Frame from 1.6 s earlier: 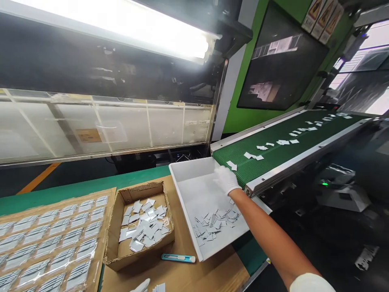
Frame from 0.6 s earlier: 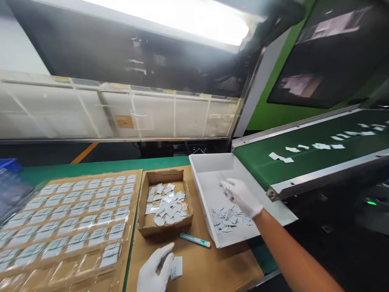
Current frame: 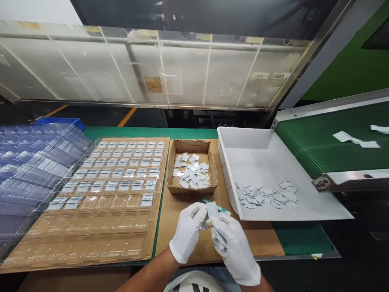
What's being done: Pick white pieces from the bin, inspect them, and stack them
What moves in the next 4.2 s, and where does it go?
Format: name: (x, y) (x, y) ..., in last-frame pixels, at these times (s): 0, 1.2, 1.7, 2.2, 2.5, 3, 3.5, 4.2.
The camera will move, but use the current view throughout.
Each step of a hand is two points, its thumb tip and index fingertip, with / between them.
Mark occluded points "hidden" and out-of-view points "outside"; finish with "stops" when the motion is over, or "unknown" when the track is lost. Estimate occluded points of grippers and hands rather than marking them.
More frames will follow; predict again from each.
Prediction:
small bunch of white pieces: (218, 235) (215, 225) (219, 219) (215, 229) (217, 230) hidden hidden hidden
left hand: (209, 206)/(209, 217) (196, 177)/(193, 173) (209, 215)/(212, 212) (205, 222)/(218, 217) (213, 220)/(215, 217) (194, 181)/(195, 174) (208, 212)/(212, 208) (217, 227)/(217, 226)
right hand: (214, 215)/(211, 227) (213, 209)/(207, 204) (214, 211)/(214, 205) (216, 211)/(213, 226) (214, 211)/(213, 226) (254, 188)/(253, 185) unknown

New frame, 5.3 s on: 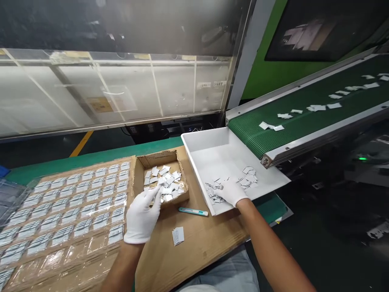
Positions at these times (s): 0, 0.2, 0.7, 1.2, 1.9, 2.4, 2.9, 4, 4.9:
white rectangular piece: hidden (215, 191) (190, 224) (187, 232) (189, 232) (190, 232) hidden hidden hidden
left hand: (161, 193)/(162, 188) (171, 215)/(172, 205) (189, 227)/(194, 215) (184, 224)/(191, 234) (192, 233)/(187, 224) (192, 235)/(187, 226) (167, 186)/(164, 176) (183, 245)/(182, 257) (173, 246)/(177, 243)
right hand: (215, 189)/(220, 192) (214, 188)/(220, 194) (189, 224)/(196, 236) (187, 232)/(187, 236) (188, 238)/(190, 222) (187, 237)/(189, 225) (213, 187)/(211, 184) (177, 255)/(176, 236) (181, 255)/(172, 239)

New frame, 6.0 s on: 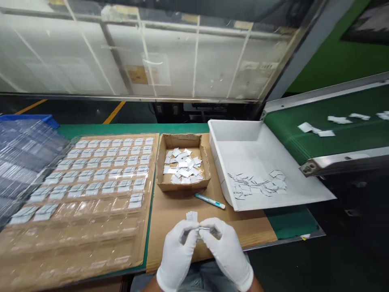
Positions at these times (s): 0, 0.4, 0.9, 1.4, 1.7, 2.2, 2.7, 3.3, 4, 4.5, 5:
white rectangular piece: (201, 229) (187, 167) hidden hidden hidden hidden hidden hidden hidden hidden hidden
white rectangular piece: hidden hidden hidden (208, 221) (201, 223) (206, 236) (205, 238) (206, 234) hidden hidden hidden
white rectangular piece: hidden hidden hidden hidden hidden hidden hidden hidden hidden (231, 177) (227, 202)
left hand: (196, 227)/(198, 228) (183, 170)/(183, 165) (192, 210)/(195, 204) (210, 221)/(207, 227) (199, 219)/(195, 232) (205, 224)/(200, 238) (200, 223)/(203, 240) (201, 223)/(204, 239) (191, 181)/(193, 172) (205, 234)/(209, 229) (210, 231)/(210, 220)
right hand: (200, 232)/(196, 228) (244, 179)/(238, 174) (230, 182)/(234, 185) (210, 221)/(205, 222) (205, 229)/(202, 215) (206, 240)/(207, 229) (207, 246)/(209, 233) (205, 245)/(206, 232) (229, 173)/(230, 171) (226, 182)/(227, 179) (228, 196)/(224, 182)

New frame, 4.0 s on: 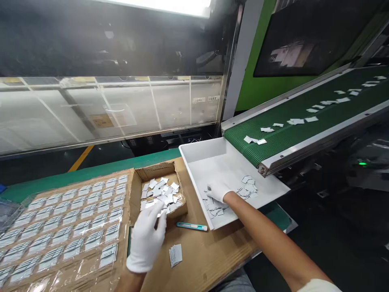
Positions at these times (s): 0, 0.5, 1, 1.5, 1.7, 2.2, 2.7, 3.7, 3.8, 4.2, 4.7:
white rectangular piece: hidden (208, 195) (200, 224) (191, 265) (189, 273) (188, 275) (189, 271) hidden hidden hidden hidden
white rectangular piece: hidden hidden hidden hidden hidden hidden hidden hidden hidden (184, 249) (183, 275)
left hand: (164, 212)/(166, 202) (188, 268)/(192, 261) (189, 263)/(190, 249) (187, 261)/(195, 266) (181, 262)/(196, 270) (179, 261)/(196, 270) (183, 259)/(195, 272) (173, 248)/(177, 242) (176, 253)/(180, 248) (187, 261)/(189, 245) (174, 268)/(185, 266)
right hand: (205, 191)/(206, 189) (204, 201)/(206, 198) (200, 218)/(196, 203) (186, 271)/(186, 254) (185, 282)/(188, 263) (184, 283)/(190, 267) (184, 278)/(189, 265) unknown

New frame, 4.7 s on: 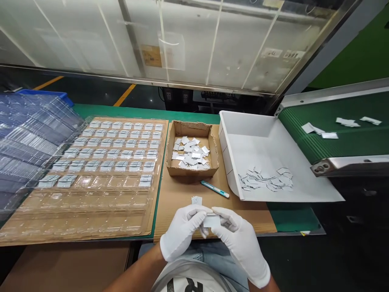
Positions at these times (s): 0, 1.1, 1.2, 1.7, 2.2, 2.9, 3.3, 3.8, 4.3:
white rectangular piece: (211, 221) (210, 219) (210, 218) (203, 189) hidden hidden hidden hidden hidden
white rectangular piece: hidden hidden hidden hidden hidden (216, 207) (210, 215) (213, 219) (212, 218)
left hand: (208, 212)/(213, 215) (205, 206)/(212, 216) (205, 206)/(212, 216) (202, 191)/(202, 188) (200, 178)/(203, 169) (218, 205)/(212, 213) (211, 209)/(203, 224) (209, 211)/(206, 227) (209, 210)/(209, 226)
right hand: (211, 226)/(209, 210) (209, 226)/(208, 211) (209, 226)/(209, 210) (230, 203)/(229, 189) (235, 170)/(237, 167) (218, 212)/(212, 203) (211, 219)/(210, 208) (212, 223)/(211, 213) (212, 223)/(211, 213)

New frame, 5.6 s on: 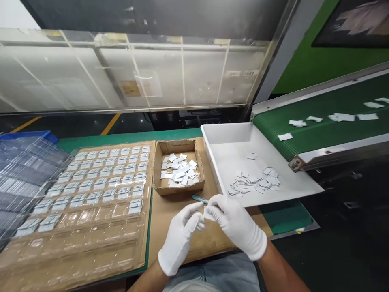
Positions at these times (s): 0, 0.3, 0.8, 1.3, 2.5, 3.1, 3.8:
white rectangular piece: (209, 213) (203, 231) (178, 177) hidden hidden hidden hidden
left hand: (203, 215)/(205, 209) (199, 222)/(200, 225) (181, 182)/(181, 179) (189, 211)/(190, 203) (181, 190)/(181, 188) (191, 210)/(192, 205) (198, 226)/(202, 222)
right hand: (211, 201)/(210, 208) (202, 234)/(201, 222) (235, 186)/(231, 182) (219, 174)/(219, 170) (233, 197)/(231, 189) (224, 188)/(225, 186) (225, 182)/(226, 181)

